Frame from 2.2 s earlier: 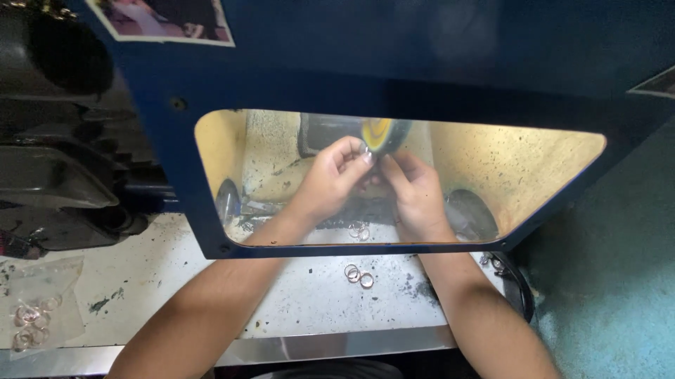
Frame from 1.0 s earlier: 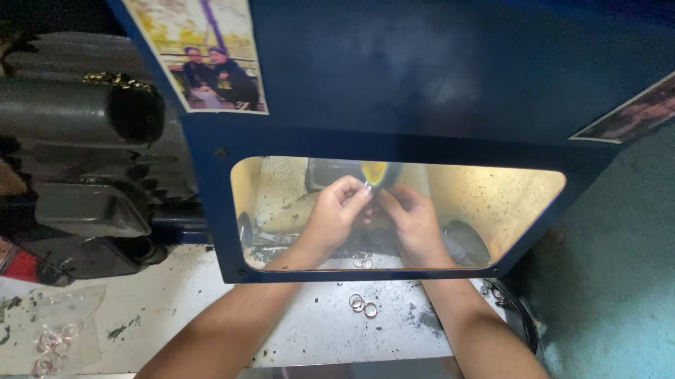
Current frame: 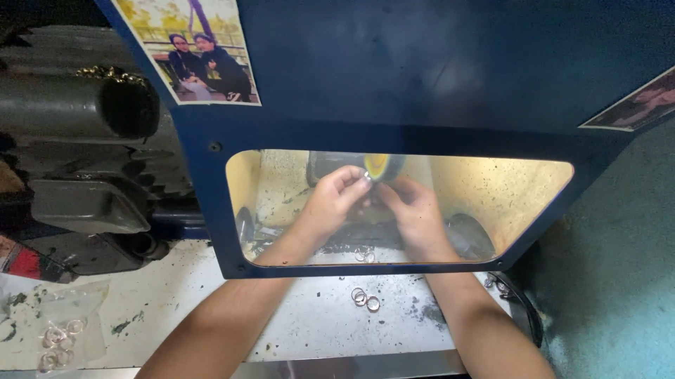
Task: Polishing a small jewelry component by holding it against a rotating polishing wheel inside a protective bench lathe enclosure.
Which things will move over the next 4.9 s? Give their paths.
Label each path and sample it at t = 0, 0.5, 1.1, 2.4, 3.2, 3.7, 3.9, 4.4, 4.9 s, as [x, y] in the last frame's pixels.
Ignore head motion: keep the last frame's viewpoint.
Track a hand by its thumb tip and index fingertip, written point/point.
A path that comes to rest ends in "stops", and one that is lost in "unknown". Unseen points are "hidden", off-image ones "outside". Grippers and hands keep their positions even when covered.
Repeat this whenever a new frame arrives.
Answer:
small metal ring: [369, 177] [366, 176] [372, 190] [372, 190] [366, 176] [377, 195] [375, 188] [366, 177] [374, 193]
left hand: [370, 182]/[374, 181] [367, 181]/[372, 183] [369, 190]/[371, 192] [371, 190]/[371, 190] [368, 184]/[369, 181] [373, 192]/[372, 190] [375, 187]/[379, 187] [370, 182]/[372, 177] [374, 197]/[369, 192]
right hand: [373, 181]/[371, 180] [371, 182]/[369, 181] [377, 190]/[376, 183] [377, 191]/[375, 188] [373, 182]/[369, 185] [382, 196]/[380, 188] [377, 190]/[376, 186] [373, 181]/[371, 191] [378, 190]/[378, 188]

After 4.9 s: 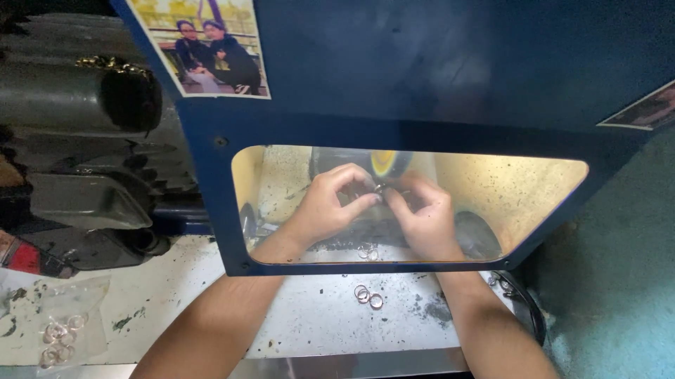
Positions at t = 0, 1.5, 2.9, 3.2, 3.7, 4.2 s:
small metal ring: [380, 189] [382, 191] [384, 194] [379, 188] [377, 175] [381, 194]

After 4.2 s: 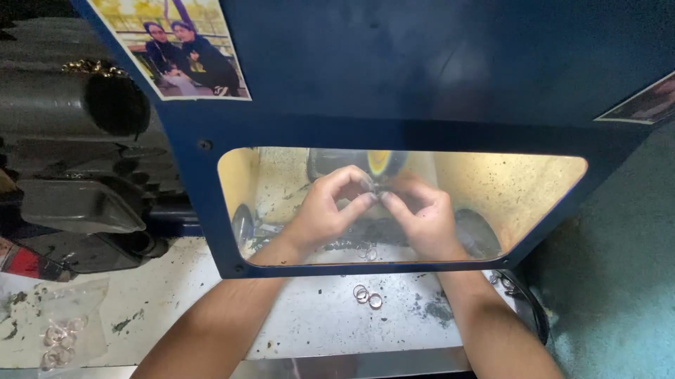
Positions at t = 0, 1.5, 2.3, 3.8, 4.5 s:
small metal ring: [377, 193] [378, 193] [370, 177] [358, 185] [344, 163]
left hand: [375, 193]/[372, 190] [379, 199]/[373, 197] [368, 174]/[375, 182] [357, 185]/[362, 192] [336, 161]/[347, 173]
right hand: [376, 188]/[377, 187] [382, 195]/[379, 189] [373, 179]/[369, 180] [373, 200]/[376, 183] [366, 191]/[363, 181]

